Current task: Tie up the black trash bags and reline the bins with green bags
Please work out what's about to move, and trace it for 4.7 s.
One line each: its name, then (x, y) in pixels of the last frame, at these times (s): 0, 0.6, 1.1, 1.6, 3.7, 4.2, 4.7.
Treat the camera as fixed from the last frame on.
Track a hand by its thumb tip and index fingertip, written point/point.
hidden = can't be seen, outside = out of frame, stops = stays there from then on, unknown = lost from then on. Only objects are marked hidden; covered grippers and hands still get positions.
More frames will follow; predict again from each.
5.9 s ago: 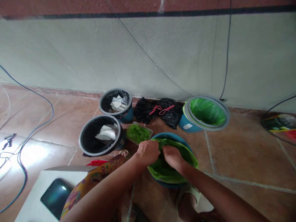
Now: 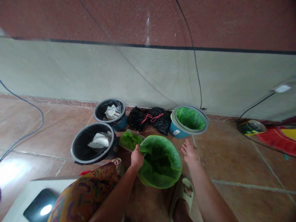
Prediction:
grey bin rim ring: (191, 120) (192, 122) (159, 162) (159, 161) (162, 162) (162, 157) (161, 158)
left hand: (139, 154)/(140, 146) (143, 154)/(138, 143) (139, 153)/(139, 149) (138, 154)/(137, 149) (142, 157)/(143, 155) (142, 161)/(143, 153) (142, 161)/(143, 154)
right hand: (187, 140)/(185, 140) (192, 140)/(192, 140) (175, 173)/(173, 178) (177, 173)/(177, 178) unknown

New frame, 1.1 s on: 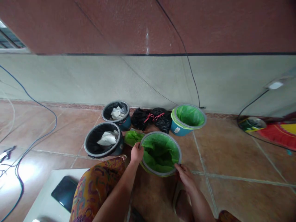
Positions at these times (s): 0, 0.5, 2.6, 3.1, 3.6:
left hand: (142, 147)/(142, 144) (142, 148)/(141, 144) (145, 152)/(146, 150) (146, 155)/(146, 148) (145, 155)/(146, 149)

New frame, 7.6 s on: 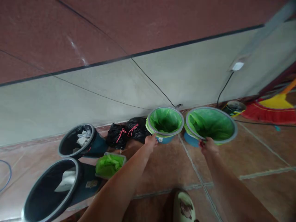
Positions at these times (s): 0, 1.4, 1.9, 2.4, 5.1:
blue plastic bin: (206, 131) (203, 125) stops
green bin bag: (210, 126) (206, 119) stops
grey bin rim ring: (211, 125) (206, 118) stops
blue plastic bin: (65, 187) (65, 187) (65, 187) (60, 195) (145, 189)
black drawstring trash bag: (52, 190) (52, 190) (52, 190) (52, 195) (143, 186)
grey bin rim ring: (51, 190) (51, 190) (51, 190) (48, 196) (186, 134)

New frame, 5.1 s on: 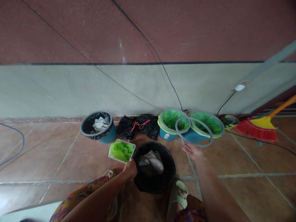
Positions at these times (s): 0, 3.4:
blue plastic bin: (154, 170) (141, 172)
black drawstring trash bag: (154, 166) (156, 157)
right hand: (187, 144)/(188, 142) (174, 162)/(178, 164)

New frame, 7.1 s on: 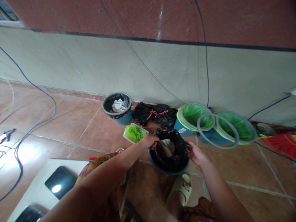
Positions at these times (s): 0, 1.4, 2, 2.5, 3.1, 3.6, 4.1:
black drawstring trash bag: (170, 150) (172, 153) (172, 157) (178, 157) (174, 154) (178, 158) (177, 160)
left hand: (159, 140)/(157, 144) (171, 136)/(174, 130) (183, 135)/(187, 129) (179, 141)/(181, 145) (175, 126)/(175, 130) (177, 144)/(181, 148) (187, 153)/(186, 159)
right hand: (186, 143)/(185, 143) (199, 133)/(201, 133) (171, 140)/(172, 144) (190, 133)/(184, 137) (204, 148)/(210, 155) (201, 139)/(197, 143) (199, 131)/(196, 133)

